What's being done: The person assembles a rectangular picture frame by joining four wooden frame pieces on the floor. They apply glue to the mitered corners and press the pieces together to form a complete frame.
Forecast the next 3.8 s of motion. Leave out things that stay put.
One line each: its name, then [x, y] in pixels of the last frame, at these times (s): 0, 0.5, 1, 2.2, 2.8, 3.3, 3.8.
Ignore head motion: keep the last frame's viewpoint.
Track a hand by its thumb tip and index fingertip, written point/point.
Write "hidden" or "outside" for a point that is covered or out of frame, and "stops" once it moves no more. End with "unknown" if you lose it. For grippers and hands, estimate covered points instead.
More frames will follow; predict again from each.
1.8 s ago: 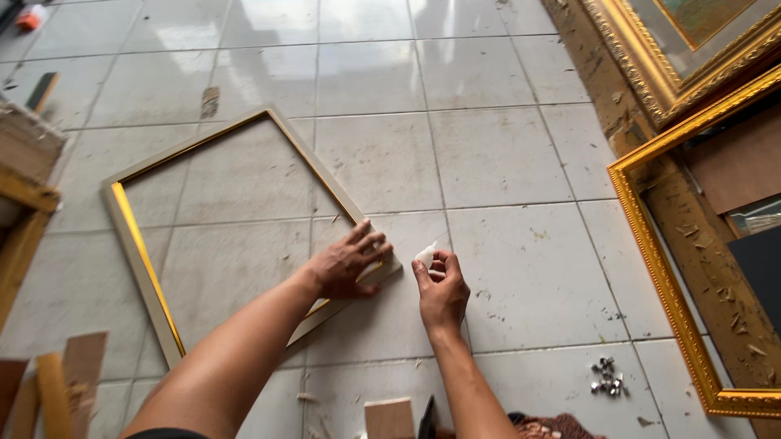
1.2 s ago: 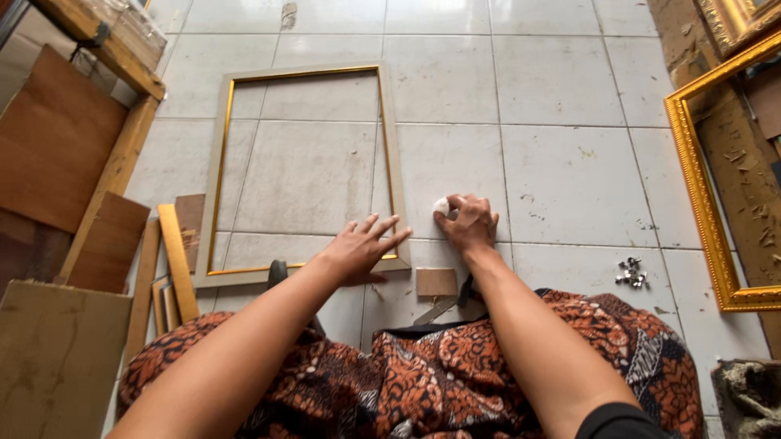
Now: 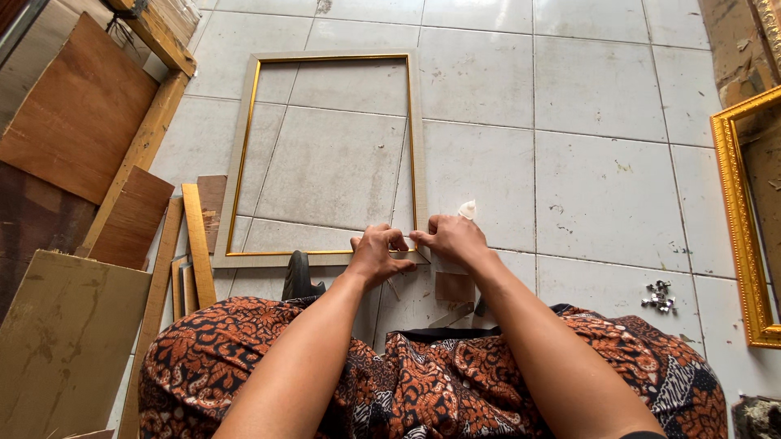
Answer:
left hand: [412, 265]/[407, 253] [413, 266]/[414, 251] [411, 267]/[412, 251] [416, 262]/[406, 252] [419, 263]/[409, 237] [416, 261]/[423, 246] [417, 259]/[423, 247]
right hand: [413, 232]/[435, 241] [423, 238]/[434, 248] [424, 241]/[433, 249] [421, 238]/[426, 256] [417, 242]/[421, 255] [449, 239]/[435, 240] [461, 209]/[463, 203]

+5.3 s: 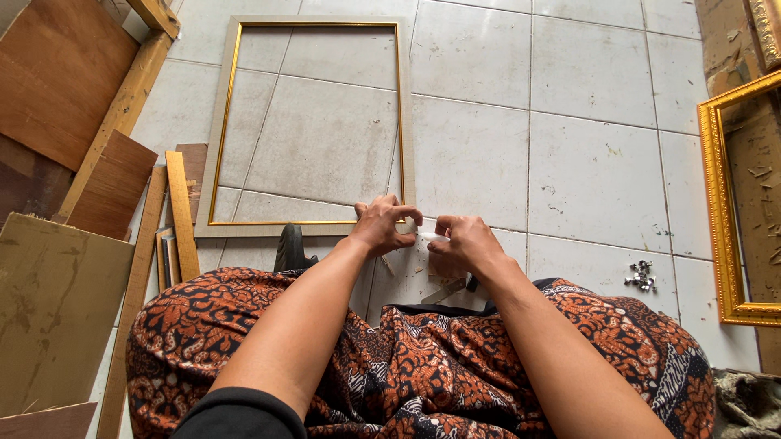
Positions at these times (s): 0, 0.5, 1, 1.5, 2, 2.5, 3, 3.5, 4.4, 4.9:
small white glue bottle: [433, 240] [462, 210] [468, 199] stops
left hand: [412, 236]/[417, 225] [412, 236]/[417, 225] [412, 236]/[417, 226] [412, 235]/[416, 227] [412, 237]/[417, 225] [413, 227]/[420, 218] [423, 222]/[420, 216] [426, 222]/[416, 218] [367, 148]/[360, 157] [397, 232]/[396, 211]
right hand: [435, 249]/[441, 243] [454, 217]/[458, 205] [441, 217]/[464, 207] [418, 231]/[435, 221] [436, 214]/[438, 211] [437, 211]/[439, 215] [439, 205]/[439, 214] [439, 200]/[438, 215] [429, 210]/[432, 220] [423, 204]/[423, 220]

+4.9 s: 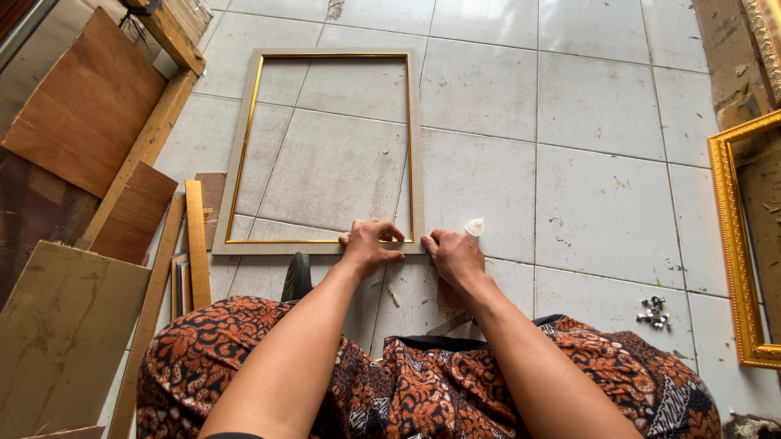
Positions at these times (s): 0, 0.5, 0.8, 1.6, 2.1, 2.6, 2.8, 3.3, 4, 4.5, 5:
grey picture frame with gold inner trim: [326, 149] [325, 148] [325, 149] [343, 143] [348, 145] [350, 143] [351, 146] [336, 153] stops
small white glue bottle: [473, 229] [473, 229] [473, 229] [521, 202] [513, 210] [502, 211] stops
left hand: [403, 261]/[403, 240] [410, 225]/[402, 235] [412, 197]/[402, 198] [444, 154]/[432, 158] [450, 176]/[441, 169] [442, 241]/[432, 219] [436, 246]/[430, 231] [423, 260]/[408, 245] [425, 262]/[407, 247] [426, 262]/[408, 249] [429, 260]/[415, 248]
right hand: [429, 235]/[430, 250] [446, 241]/[440, 261] [465, 243]/[493, 214] [504, 195]/[504, 190] [501, 212]/[506, 203] [503, 226]/[529, 219] [451, 214]/[475, 202] [434, 233]/[440, 234] [434, 227]/[440, 241] stops

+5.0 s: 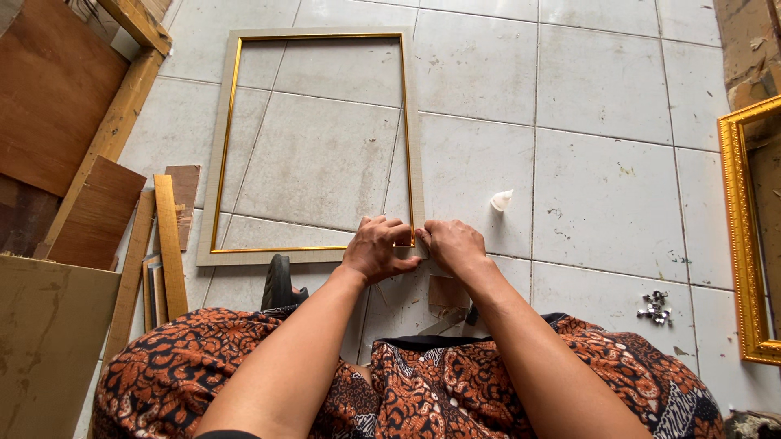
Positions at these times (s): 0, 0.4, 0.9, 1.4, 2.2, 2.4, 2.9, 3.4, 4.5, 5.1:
small white glue bottle: [499, 204] [499, 204] [499, 204] [499, 204] [442, 254] [443, 255] [440, 254] [440, 253] [492, 216] [434, 214]
left hand: [419, 260]/[405, 247] [419, 260]/[412, 228] [419, 257]/[425, 239] stops
right hand: [423, 227]/[431, 241] [425, 229]/[429, 248] [428, 253]/[425, 263] [499, 216]/[533, 202] [445, 264]/[447, 254] [444, 263]/[446, 255] [441, 263]/[445, 256] [440, 263]/[443, 258] [482, 221]/[493, 206] [421, 245]/[455, 230]

